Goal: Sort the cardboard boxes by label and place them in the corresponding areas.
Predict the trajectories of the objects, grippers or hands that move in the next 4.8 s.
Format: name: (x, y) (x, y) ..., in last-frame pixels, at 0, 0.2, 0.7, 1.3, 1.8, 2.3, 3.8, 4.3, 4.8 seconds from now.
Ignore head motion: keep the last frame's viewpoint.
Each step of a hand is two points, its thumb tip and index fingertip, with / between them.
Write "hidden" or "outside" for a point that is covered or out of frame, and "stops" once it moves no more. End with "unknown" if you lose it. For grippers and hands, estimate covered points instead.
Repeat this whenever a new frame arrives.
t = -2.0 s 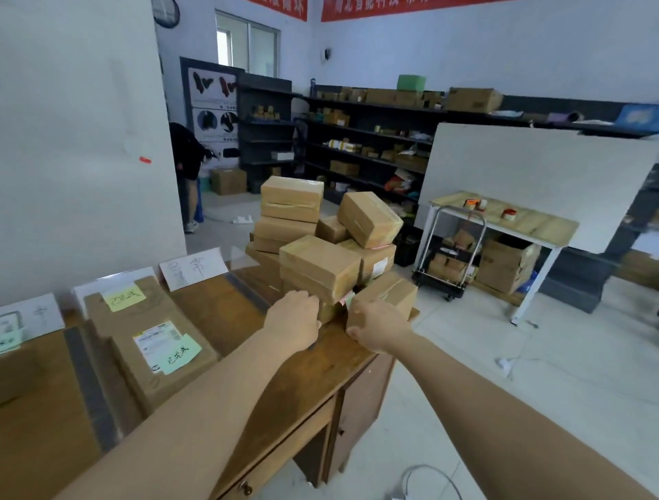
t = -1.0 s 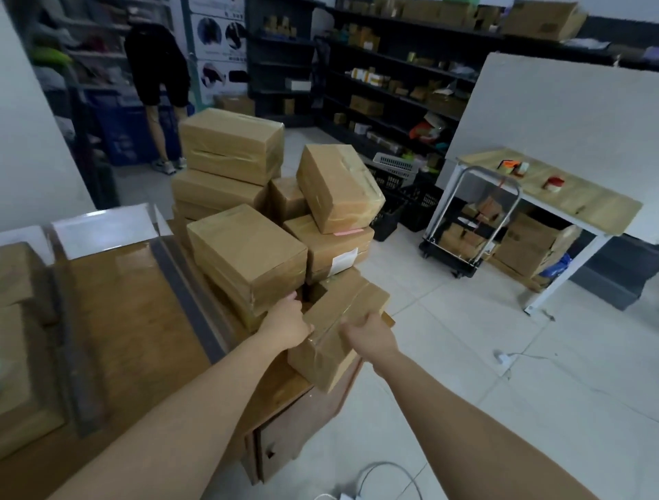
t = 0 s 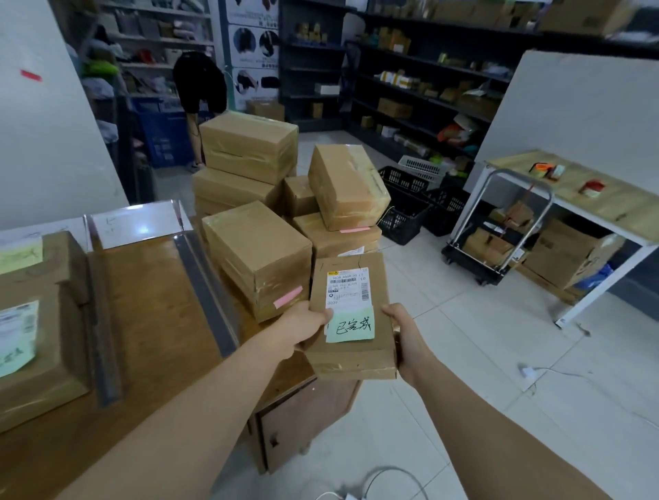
cardboard box with green 已完成 note: (350, 316) (348, 311) (301, 257) (135, 281) outside outside outside (5, 249) outside
left hand: (332, 309)/(330, 308) (327, 305)/(324, 299) (271, 257)/(270, 248) (78, 282)/(78, 272) outside outside outside outside outside
right hand: (383, 309)/(364, 314) (385, 306)/(357, 312) (342, 245)/(329, 256) (188, 248)/(177, 258) outside outside (6, 220)/(26, 219) (19, 233)/(41, 229) (23, 230)/(46, 223)

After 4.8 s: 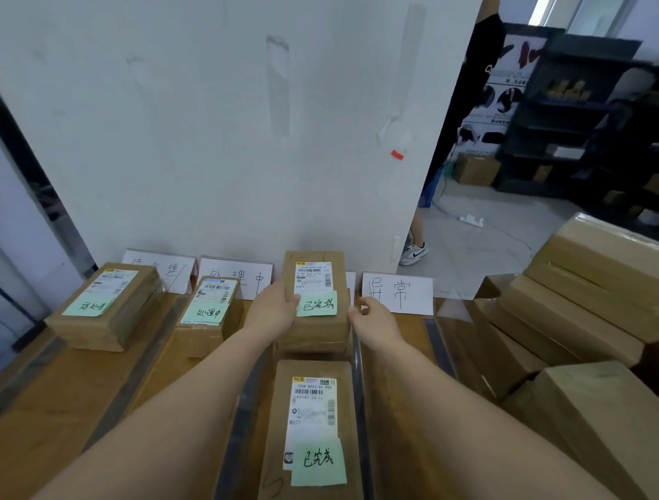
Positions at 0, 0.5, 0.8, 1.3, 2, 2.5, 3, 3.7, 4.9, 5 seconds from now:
cardboard box with pink note: (587, 428) (587, 428) (587, 428) (586, 422) (573, 405) (603, 365) (576, 356) (477, 346) (40, 442) (7, 446)
left hand: (298, 291)/(292, 279) (369, 327)/(364, 311) (454, 369)/(441, 349) (610, 451)/(590, 408) (622, 438)/(583, 398) outside/(625, 404) (626, 403)/(599, 376) (521, 421)/(486, 388) outside outside
right hand: (351, 305)/(360, 295) (418, 346)/(432, 325) (520, 405)/(540, 371) (643, 494)/outside outside outside outside outside/(623, 397) outside/(15, 485) outside

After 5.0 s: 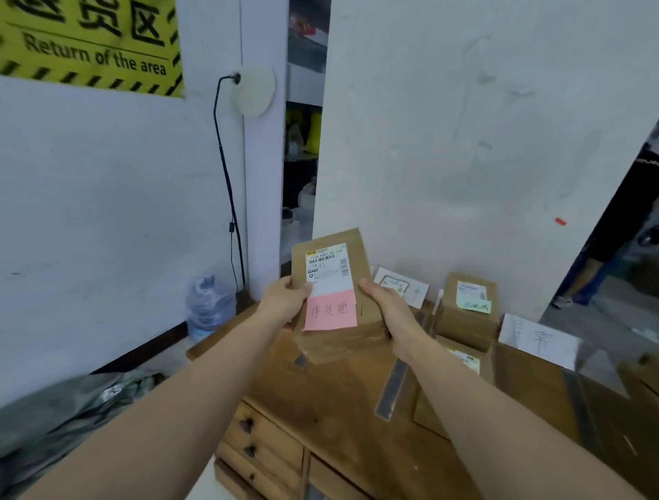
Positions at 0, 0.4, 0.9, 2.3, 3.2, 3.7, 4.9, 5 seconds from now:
cardboard box with pink note: (336, 296) (302, 261) (289, 239) (276, 243) (281, 266) (284, 275) (265, 261) (265, 261)
left hand: (307, 281)/(306, 281) (282, 258)/(282, 260) (274, 239)/(274, 240) (289, 256)/(291, 258) (291, 278)/(291, 281) (291, 288)/(292, 288) (338, 266)/(346, 262) (349, 268)/(357, 264)
right hand: (355, 279)/(356, 287) (319, 252)/(324, 265) (306, 234)/(311, 247) (311, 269)/(312, 277) (314, 290)/(317, 300) (315, 300)/(317, 307) (356, 288)/(375, 284) (367, 292)/(386, 290)

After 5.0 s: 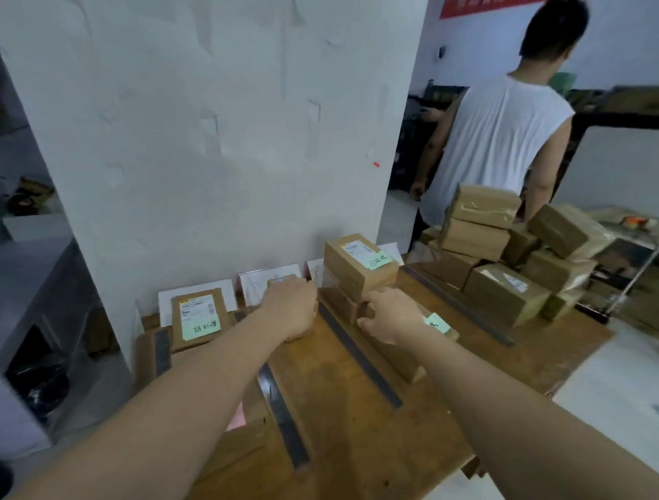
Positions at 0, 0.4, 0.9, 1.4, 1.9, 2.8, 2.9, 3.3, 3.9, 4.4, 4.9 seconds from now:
cardboard box with pink note: (569, 231) (569, 231) (569, 231) (569, 231) (569, 231) (578, 220) (578, 221) (568, 211) (552, 218) (526, 229) (509, 258)
left hand: (311, 305)/(309, 295) (424, 290)/(420, 276) (533, 296)/(522, 286) (545, 281)/(536, 268) (546, 255)/(538, 251) (563, 229)/(562, 235) (567, 222)/(557, 225) (569, 213)/(563, 217) (556, 218)/(536, 213) (540, 228)/(515, 222) (531, 263)/(500, 260)
right hand: (358, 317)/(362, 300) (464, 308)/(467, 289) (570, 308)/(567, 293) (573, 290)/(569, 278) (574, 257)/(574, 252) (610, 209)/(592, 222) (614, 208)/(597, 222) (608, 213)/(584, 221) (590, 204)/(561, 219) (559, 215)/(536, 223) (563, 233)/(505, 252)

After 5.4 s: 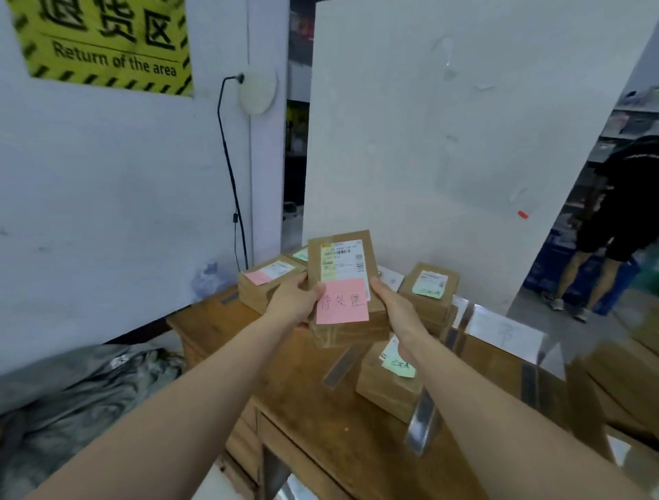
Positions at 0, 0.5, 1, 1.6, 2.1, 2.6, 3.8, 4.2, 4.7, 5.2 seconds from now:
cardboard box with pink note: (346, 288) (279, 265) (250, 239) (228, 231) (259, 225) (302, 227) (322, 248) (317, 242) (317, 242) hidden
left hand: (321, 282)/(308, 270) (249, 255)/(244, 248) (224, 229)/(218, 226) (194, 216)/(195, 214) (227, 207)/(230, 205) (272, 208)/(274, 210) (300, 224)/(302, 226) (314, 222)/(318, 218) (355, 254)/(364, 247) (431, 329)/(438, 319)
right hand: (369, 270)/(363, 286) (289, 250)/(287, 263) (255, 217)/(258, 234) (229, 216)/(228, 225) (254, 206)/(260, 220) (297, 212)/(300, 222) (312, 230)/(325, 240) (318, 238)/(334, 236) (362, 272)/(382, 273) (449, 364)/(485, 367)

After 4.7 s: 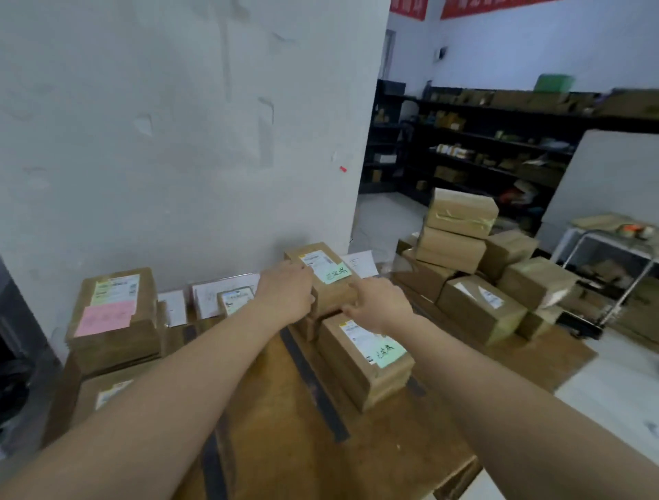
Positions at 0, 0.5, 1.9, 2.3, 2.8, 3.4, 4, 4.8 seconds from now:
cardboard box with green 处理中 note: (536, 282) (536, 282) (546, 278) (551, 281) (557, 266) (538, 263) (525, 256) (485, 275)
left hand: (312, 290)/(306, 275) (460, 305)/(449, 294) (524, 267)/(513, 263) (532, 271)/(544, 273) (566, 259)/(541, 264) (544, 252)/(517, 253) (523, 254)/(495, 244) (481, 251)/(448, 271)
right hand: (342, 304)/(349, 289) (490, 319)/(491, 302) (554, 279)/(566, 294) (557, 267)/(563, 289) (582, 248)/(556, 271) (562, 256)/(545, 267) (551, 238)/(527, 247) (501, 248)/(485, 264)

